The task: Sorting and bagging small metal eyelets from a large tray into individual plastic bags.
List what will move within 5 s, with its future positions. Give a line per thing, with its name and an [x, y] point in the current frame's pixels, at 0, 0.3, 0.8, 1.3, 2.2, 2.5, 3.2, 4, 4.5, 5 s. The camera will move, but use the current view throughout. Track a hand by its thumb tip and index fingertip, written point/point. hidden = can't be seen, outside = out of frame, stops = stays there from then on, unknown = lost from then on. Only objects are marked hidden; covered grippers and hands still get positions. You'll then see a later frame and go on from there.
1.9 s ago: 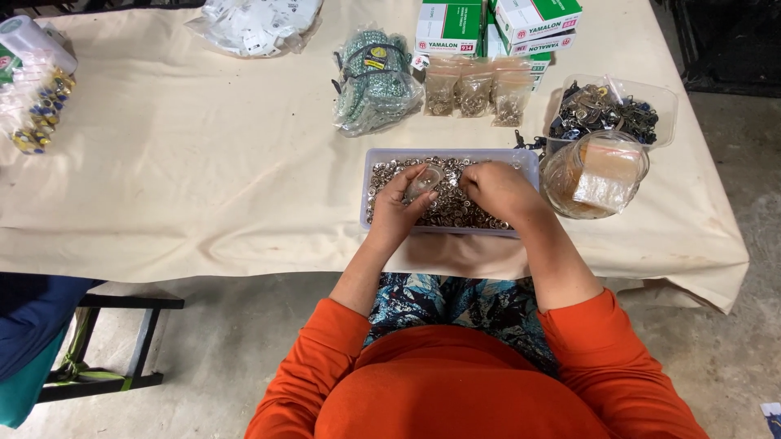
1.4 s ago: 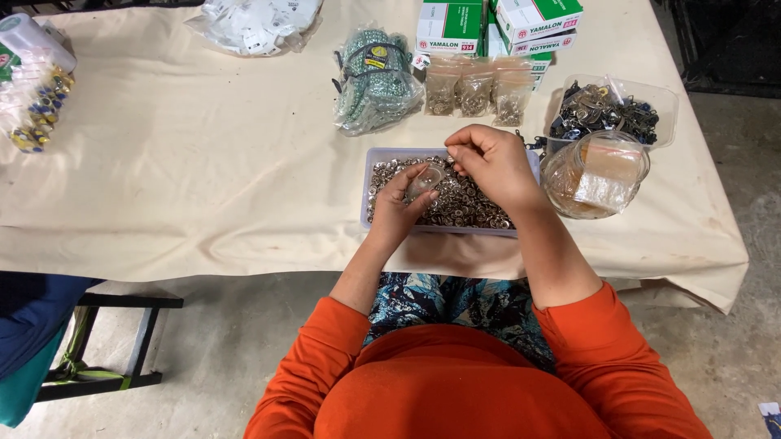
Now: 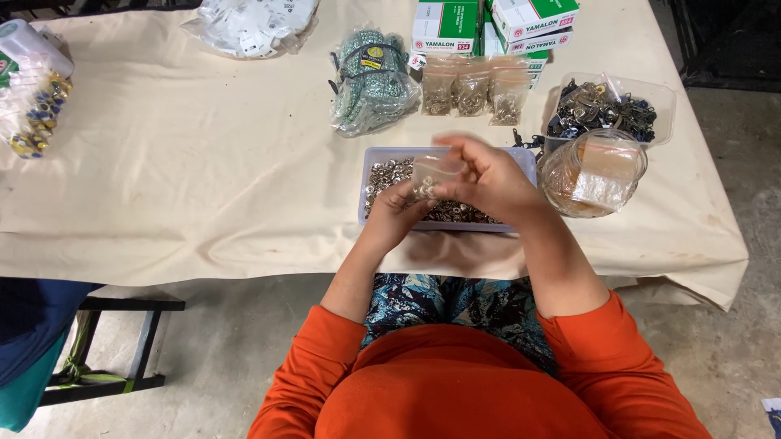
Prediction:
small clear zip bag of eyelets: [433, 178] [454, 162] [490, 96] [477, 89] [477, 95] stops
small clear zip bag: [603, 174] [603, 174] [603, 174] [603, 174] [593, 180] [590, 182] [476, 194] [437, 201] [460, 214] [461, 231]
small empty clear zip bag: hidden hidden hidden hidden hidden hidden hidden [612, 154] [615, 172] [615, 172]
left hand: [436, 204]/[438, 182] [442, 206]/[430, 166] [447, 233]/[444, 204] [452, 231]/[445, 199] [451, 231]/[445, 196] [455, 232]/[439, 199] [476, 234]/[496, 205] [434, 207]/[442, 198] [463, 205]/[481, 211] [461, 230]/[480, 236]
right hand: [441, 188]/[434, 146] [475, 157]/[469, 154] [501, 92]/[494, 95] [480, 104]/[492, 71] [505, 141]/[497, 126] [569, 208]/[585, 161] [514, 226]/[498, 208] [598, 174]/[595, 171] [538, 188]/[534, 171] [468, 225]/[469, 223]

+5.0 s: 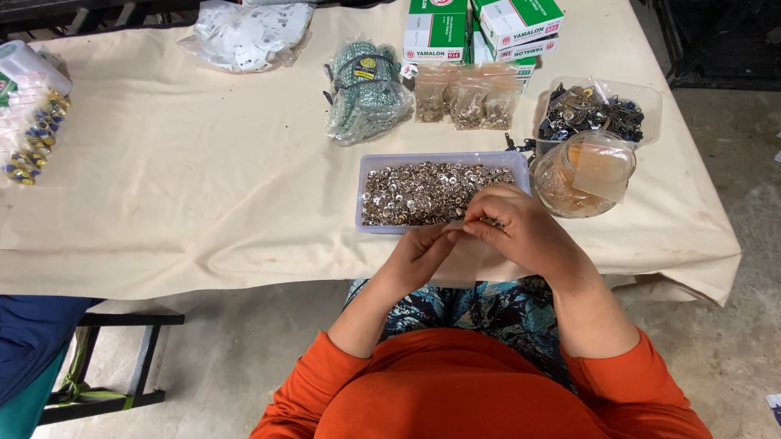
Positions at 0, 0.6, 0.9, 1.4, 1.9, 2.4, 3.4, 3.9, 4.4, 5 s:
small clear zip bag: [455, 232] [451, 229] [447, 251] [441, 286] [450, 247] [402, 187] [413, 190] [419, 192] stops
left hand: [455, 231]/[474, 236] [461, 223]/[463, 226] [461, 246]/[472, 225] [464, 294]/[476, 265] [453, 269]/[464, 237] [414, 206]/[399, 170] [429, 203]/[417, 174] [434, 207]/[423, 176] stops
right hand: [462, 226]/[463, 224] [466, 232]/[457, 217] [453, 255]/[445, 251] [453, 282]/[456, 285] [493, 182]/[483, 179] [461, 200]/[457, 197] [466, 177]/[460, 166] [465, 177]/[464, 166] [460, 166]/[457, 155] [444, 181]/[440, 171]

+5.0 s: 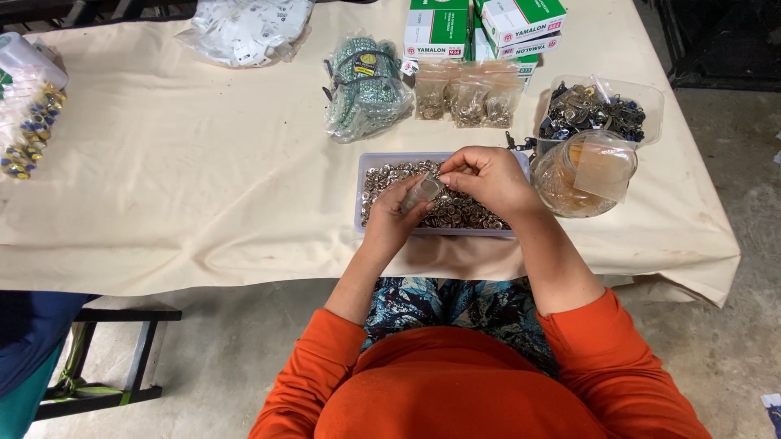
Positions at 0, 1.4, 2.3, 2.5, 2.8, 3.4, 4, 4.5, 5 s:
right hand: [445, 180]/[440, 169] [437, 178]/[432, 172] [440, 177]/[433, 177] [439, 179]/[433, 176] [443, 174]/[433, 172] [458, 187]/[450, 182] [440, 166]/[436, 157] stops

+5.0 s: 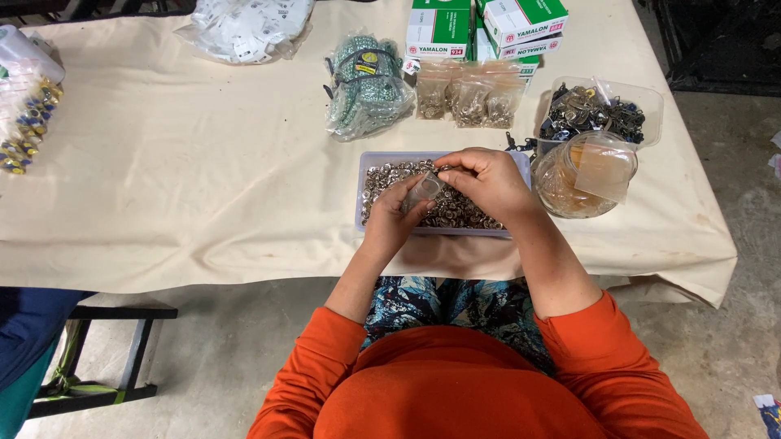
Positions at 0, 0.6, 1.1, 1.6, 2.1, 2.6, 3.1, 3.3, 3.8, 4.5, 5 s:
right hand: [445, 173]/[436, 163] [435, 180]/[425, 174] [444, 222]/[441, 205] [458, 182]/[453, 176] [442, 175]/[437, 168] [440, 175]/[434, 172] [436, 179]/[429, 170] [440, 174]/[434, 170] [451, 172]/[442, 170] [468, 181]/[456, 169] [445, 178]/[430, 169]

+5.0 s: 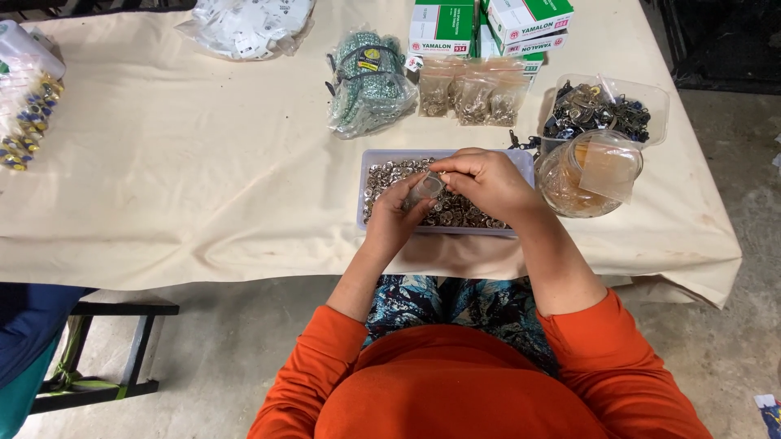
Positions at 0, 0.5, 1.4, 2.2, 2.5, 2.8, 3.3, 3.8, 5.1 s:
right hand: [448, 176]/[433, 167] [447, 172]/[433, 160] [439, 180]/[424, 180] [457, 186]/[453, 181] [460, 166]/[451, 157] [443, 175]/[433, 164] [440, 178]/[425, 177] [435, 174]/[427, 175] [450, 170]/[443, 160]

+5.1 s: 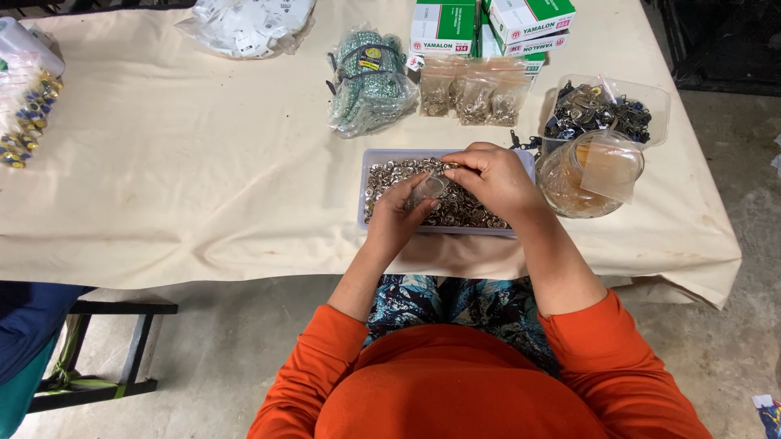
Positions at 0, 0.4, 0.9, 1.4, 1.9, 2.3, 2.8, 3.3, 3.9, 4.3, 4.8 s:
right hand: [451, 170]/[444, 160] [449, 167]/[440, 155] [438, 168]/[432, 153] [449, 170]/[441, 160] [458, 192]/[451, 188] [460, 177]/[455, 170] [442, 180]/[432, 173] [445, 175]/[434, 169] [466, 189]/[458, 189] [464, 171]/[456, 168] [453, 171]/[447, 167]

